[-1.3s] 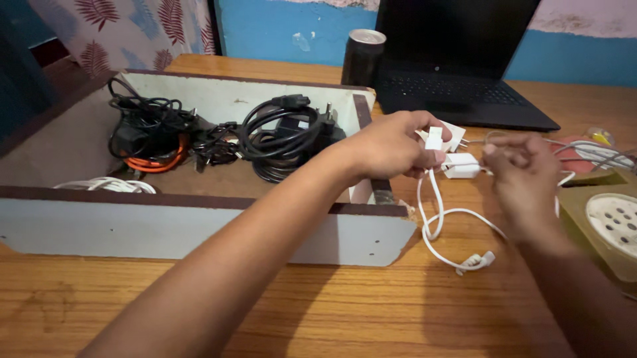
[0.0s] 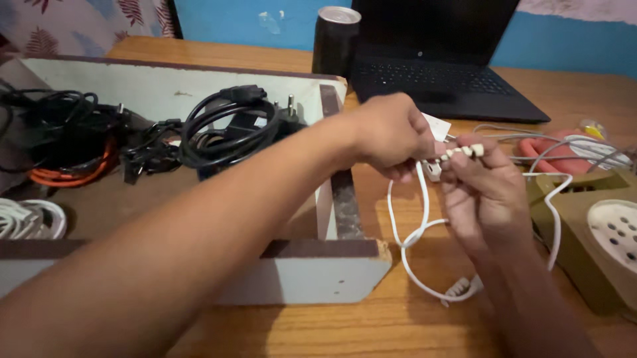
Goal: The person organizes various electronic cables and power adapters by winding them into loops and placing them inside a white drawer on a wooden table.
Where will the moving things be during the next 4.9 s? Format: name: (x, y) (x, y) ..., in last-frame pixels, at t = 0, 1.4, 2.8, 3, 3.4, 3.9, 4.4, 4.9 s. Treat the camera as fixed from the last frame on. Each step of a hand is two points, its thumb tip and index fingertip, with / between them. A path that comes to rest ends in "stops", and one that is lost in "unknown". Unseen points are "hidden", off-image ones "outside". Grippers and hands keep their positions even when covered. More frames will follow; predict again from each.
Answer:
white USB cable: (424, 199) (398, 187) (397, 198) (390, 196) (398, 195) (407, 192) (412, 192) (410, 201)
white spiral cable protector: (461, 152) (432, 170) (421, 177) (422, 177) (422, 172) (430, 172) (427, 172) hidden
left hand: (441, 151)/(425, 163) (426, 148)/(419, 135) (418, 150)/(422, 132) (425, 159)/(419, 144) (433, 151)/(414, 147) (433, 145)/(427, 148) (432, 141)/(418, 144) (428, 145)/(410, 153)
right hand: (457, 158)/(463, 141) (443, 158)/(431, 157) (428, 154)/(424, 157) (430, 156)/(424, 157) (431, 156)/(423, 157) (437, 156)/(429, 158) (432, 156)/(426, 159) (418, 160)/(413, 164)

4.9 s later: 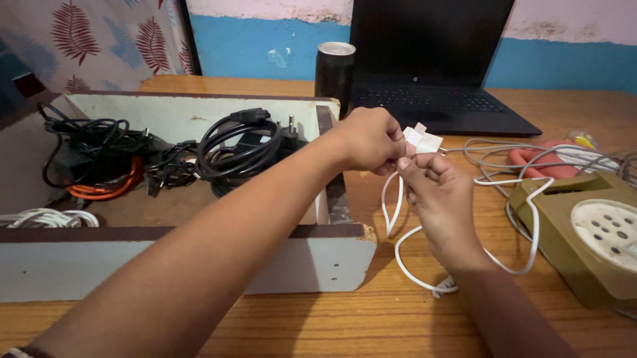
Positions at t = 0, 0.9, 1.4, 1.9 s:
white USB cable: (399, 199) (386, 209) (395, 196) (381, 186)
left hand: (412, 148)/(397, 156) (405, 161)/(389, 162) (408, 159)/(406, 161) (402, 165)/(404, 154)
right hand: (403, 161)/(400, 166) (393, 168)/(405, 182) (417, 156)/(405, 182) (415, 156)/(402, 174)

